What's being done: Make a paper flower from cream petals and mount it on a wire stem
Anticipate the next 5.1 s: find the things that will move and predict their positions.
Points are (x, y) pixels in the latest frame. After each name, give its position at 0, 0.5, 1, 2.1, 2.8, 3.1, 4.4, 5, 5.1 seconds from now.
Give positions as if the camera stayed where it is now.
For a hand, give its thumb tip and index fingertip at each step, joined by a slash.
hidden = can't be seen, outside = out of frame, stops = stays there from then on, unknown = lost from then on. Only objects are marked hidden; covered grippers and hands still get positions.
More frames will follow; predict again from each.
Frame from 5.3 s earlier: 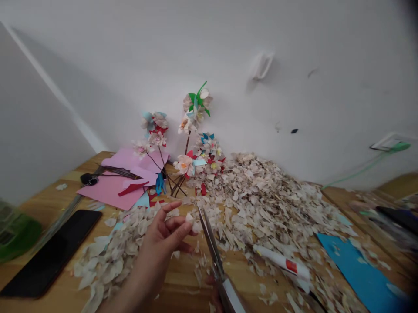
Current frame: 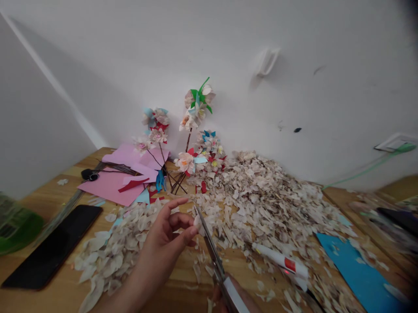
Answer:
silver scissors: hidden hidden (224, 258) (215, 262) (204, 255) (207, 252) stops
cream petal: (197, 223) (198, 223) (195, 220) hidden hidden hidden (160, 275) stops
left hand: (198, 223)/(188, 202) (198, 223)/(188, 202) (188, 211)/(181, 198) (143, 235)/(143, 230) (153, 250)/(152, 238) (154, 257)/(154, 238) (158, 272)/(162, 253) (159, 268)/(164, 251) (162, 275)/(162, 254)

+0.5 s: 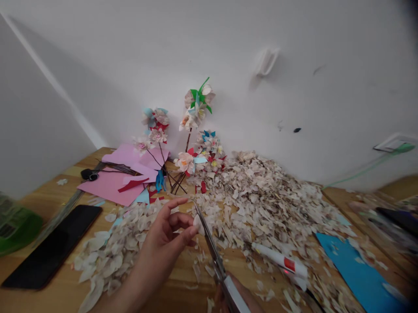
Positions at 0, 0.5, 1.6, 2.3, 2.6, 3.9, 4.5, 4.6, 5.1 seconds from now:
silver scissors: hidden (224, 258) (215, 262) (204, 255) (207, 252) stops
cream petal: (197, 223) (194, 220) hidden hidden hidden (160, 275) (161, 274) (161, 273) (169, 281)
left hand: (198, 223)/(188, 202) (188, 211)/(181, 198) (143, 235)/(143, 230) (153, 250)/(152, 238) (154, 257)/(154, 238) (157, 272)/(161, 253) (159, 268)/(163, 251) (161, 275)/(162, 253) (169, 280)/(158, 265)

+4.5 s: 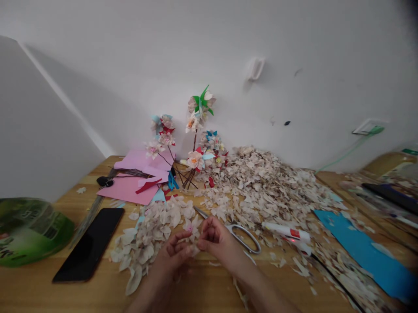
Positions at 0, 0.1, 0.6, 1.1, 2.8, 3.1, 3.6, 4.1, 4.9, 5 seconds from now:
white hot glue gun: (290, 233) (290, 233) (290, 233) (290, 233) (263, 257) (265, 266) (260, 264) stops
cream petal: (195, 250) (195, 249) (202, 254) (210, 264) (204, 247) (208, 253) stops
left hand: (193, 243)/(191, 234) (196, 248)/(190, 237) (203, 251)/(189, 245) (210, 262)/(194, 249) (203, 247)/(192, 235) (208, 254)/(194, 241) stops
right hand: (194, 243)/(204, 232) (193, 243)/(203, 233) (200, 250)/(210, 241) (208, 254)/(216, 245) (251, 268)/(244, 257) (248, 273)/(253, 277) (245, 271)/(255, 277) (243, 272)/(253, 275) (244, 271)/(256, 277) (244, 271)/(258, 277)

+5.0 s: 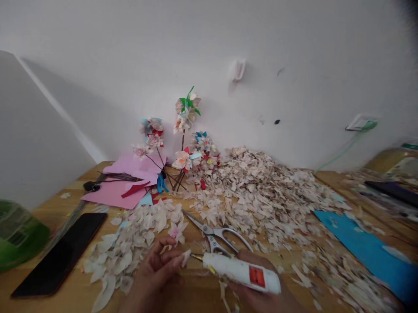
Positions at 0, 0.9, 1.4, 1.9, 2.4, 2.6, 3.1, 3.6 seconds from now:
white hot glue gun: (243, 273) (246, 270) (281, 234) (283, 238) (285, 242) stops
cream paper flower with pink center: (176, 232) (176, 232) (176, 232) (176, 232) (176, 232) (176, 232) (175, 233) (213, 251)
cream petal: (186, 257) (187, 258) (179, 253) (169, 246) (163, 238) (161, 235) (157, 236) (167, 239)
left hand: (183, 256)/(173, 244) (183, 260)/(173, 245) (175, 256)/(169, 239) (168, 246)/(162, 231) (165, 241)/(155, 226) (161, 239)/(152, 224) (156, 240)/(148, 224) (165, 243)/(159, 227)
right hand: (228, 279)/(244, 287) (228, 275)/(244, 285) (273, 246)/(270, 240) unknown

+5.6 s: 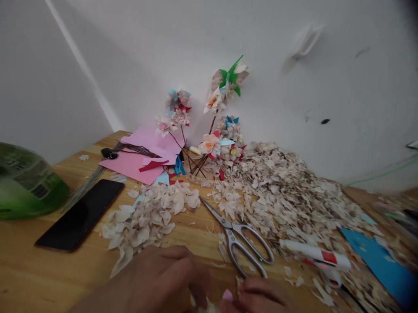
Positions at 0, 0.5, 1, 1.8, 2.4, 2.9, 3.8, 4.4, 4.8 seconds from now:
cream paper flower with pink center: (222, 304) (223, 307) (227, 299) (232, 275) (228, 261) (235, 264) (230, 263) (231, 264) (230, 256)
cream petal: (204, 306) (206, 308) (207, 292) hidden hidden hidden hidden hidden hidden
left hand: (189, 298)/(209, 305) outside/(215, 309) (199, 295)/(210, 250) (189, 272)/(208, 232) (192, 287)/(202, 225) (195, 295)/(212, 228) (188, 281)/(199, 220) (192, 283)/(204, 225) (186, 268)/(196, 219)

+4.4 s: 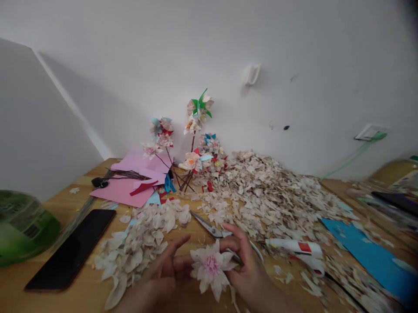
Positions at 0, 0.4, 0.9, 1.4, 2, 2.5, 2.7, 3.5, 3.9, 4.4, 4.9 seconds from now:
cream paper flower with pink center: (212, 267) (213, 261) (216, 239) (201, 263) (209, 292) (216, 280) (218, 268) (216, 250) (205, 264) (202, 257) hidden
cream petal: (172, 284) (172, 284) (172, 284) (172, 284) (172, 284) (172, 284) (172, 284) (173, 283) (173, 280) (169, 268) (205, 273)
left hand: (182, 294)/(191, 238) (177, 281)/(185, 233) (183, 245)/(169, 229) (197, 262)/(171, 233) (201, 281)/(172, 241) (179, 248)/(168, 223) (166, 233)/(163, 229) (164, 288)/(178, 282) (158, 278)/(174, 274) (169, 257)/(179, 256) (189, 285)/(202, 284)
right hand: (217, 261)/(222, 226) (214, 256)/(224, 224) (215, 252)/(216, 243) (199, 283)/(213, 225) (206, 308)/(218, 226) (214, 272)/(234, 222) (217, 264)/(235, 215) (221, 255)/(225, 209) (218, 265)/(208, 221) (228, 263)/(216, 222) (199, 295)/(205, 242)

